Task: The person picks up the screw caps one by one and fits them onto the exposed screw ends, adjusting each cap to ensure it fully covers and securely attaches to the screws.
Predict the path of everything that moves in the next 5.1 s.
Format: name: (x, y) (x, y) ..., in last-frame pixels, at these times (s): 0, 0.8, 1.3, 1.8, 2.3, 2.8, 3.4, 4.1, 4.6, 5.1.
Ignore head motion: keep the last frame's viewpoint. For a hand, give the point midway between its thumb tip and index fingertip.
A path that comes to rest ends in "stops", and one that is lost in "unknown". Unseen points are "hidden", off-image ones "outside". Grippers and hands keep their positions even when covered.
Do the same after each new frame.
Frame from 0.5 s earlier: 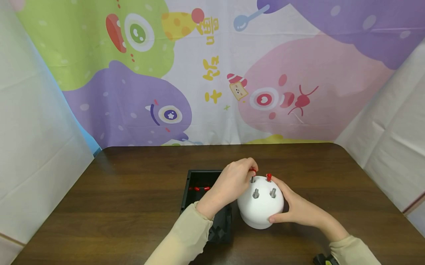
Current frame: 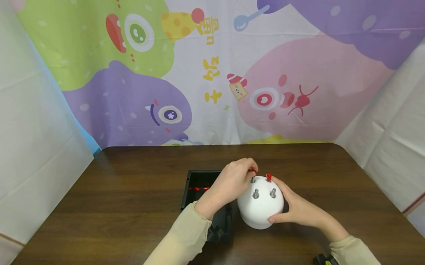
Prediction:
left hand: (251, 171) (252, 171) (252, 172) (251, 173) (251, 175) (252, 175) (251, 175) (245, 177) (232, 174) (222, 176)

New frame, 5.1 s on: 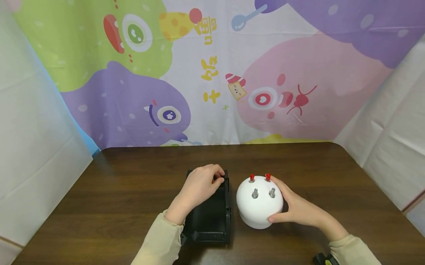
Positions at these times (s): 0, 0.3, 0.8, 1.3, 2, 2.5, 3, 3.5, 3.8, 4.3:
left hand: (221, 176) (217, 181) (216, 183) (215, 190) (215, 195) stops

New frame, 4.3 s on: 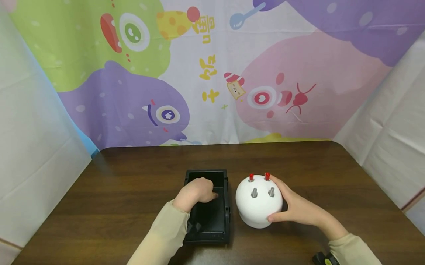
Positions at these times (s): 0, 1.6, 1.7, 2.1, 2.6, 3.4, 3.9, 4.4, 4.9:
red screw cap: hidden hidden hidden hidden hidden (225, 179) (230, 179) (233, 180) (237, 181)
left hand: (212, 195) (211, 183) (213, 182) (215, 178) (217, 176) (222, 177) (227, 178) (231, 180) (235, 180)

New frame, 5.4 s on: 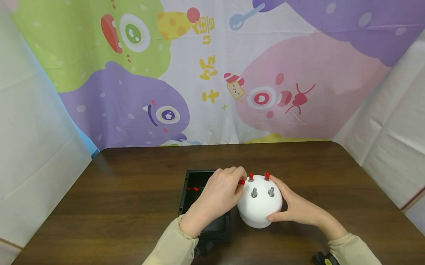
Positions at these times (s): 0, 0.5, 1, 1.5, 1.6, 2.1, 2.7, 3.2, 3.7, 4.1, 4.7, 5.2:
red screw cap: (242, 182) (247, 183) (251, 184) (254, 184) (254, 185) (254, 186) (254, 188) stops
left hand: (240, 180) (246, 181) (249, 182) (252, 184) (252, 183) (253, 185) (252, 186) (252, 187) (252, 188) (252, 188) (242, 183) (227, 177)

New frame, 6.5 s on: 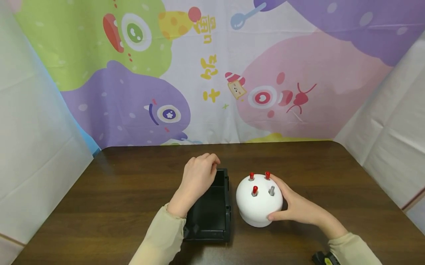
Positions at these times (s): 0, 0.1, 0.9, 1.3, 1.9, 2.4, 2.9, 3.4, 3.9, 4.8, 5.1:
left hand: (215, 163) (214, 165) (211, 180) (211, 188) (209, 193) (210, 194) (212, 194) (214, 195) (214, 194) (212, 187) (213, 185)

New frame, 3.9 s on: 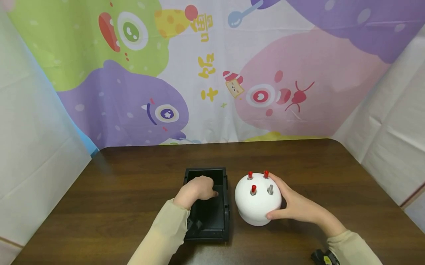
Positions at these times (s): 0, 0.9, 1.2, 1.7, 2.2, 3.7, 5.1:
left hand: (212, 193) (211, 187) (211, 185) (211, 182) (223, 179) (244, 180) (248, 179)

